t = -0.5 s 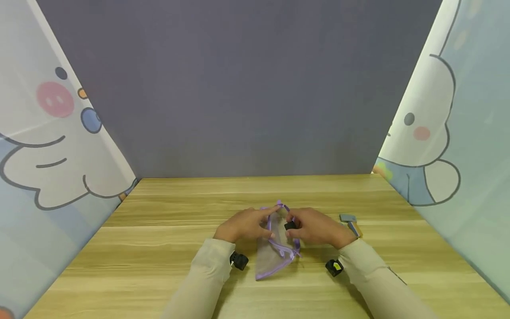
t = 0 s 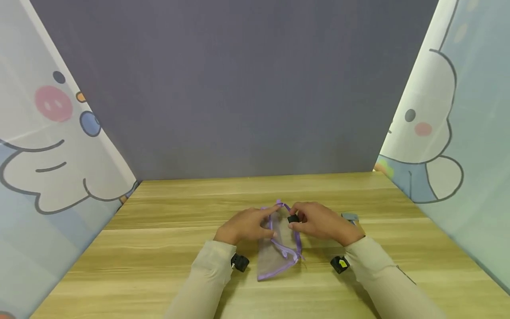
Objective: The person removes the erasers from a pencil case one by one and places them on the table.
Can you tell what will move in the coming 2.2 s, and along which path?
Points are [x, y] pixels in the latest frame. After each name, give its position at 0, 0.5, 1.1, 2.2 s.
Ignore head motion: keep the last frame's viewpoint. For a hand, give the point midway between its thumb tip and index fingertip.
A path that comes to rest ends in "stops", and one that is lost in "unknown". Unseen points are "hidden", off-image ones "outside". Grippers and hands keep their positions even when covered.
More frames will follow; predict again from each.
black eraser: [293, 219] [296, 219] [304, 214] [318, 222]
right hand: [290, 226] [294, 224] [303, 219] [317, 230]

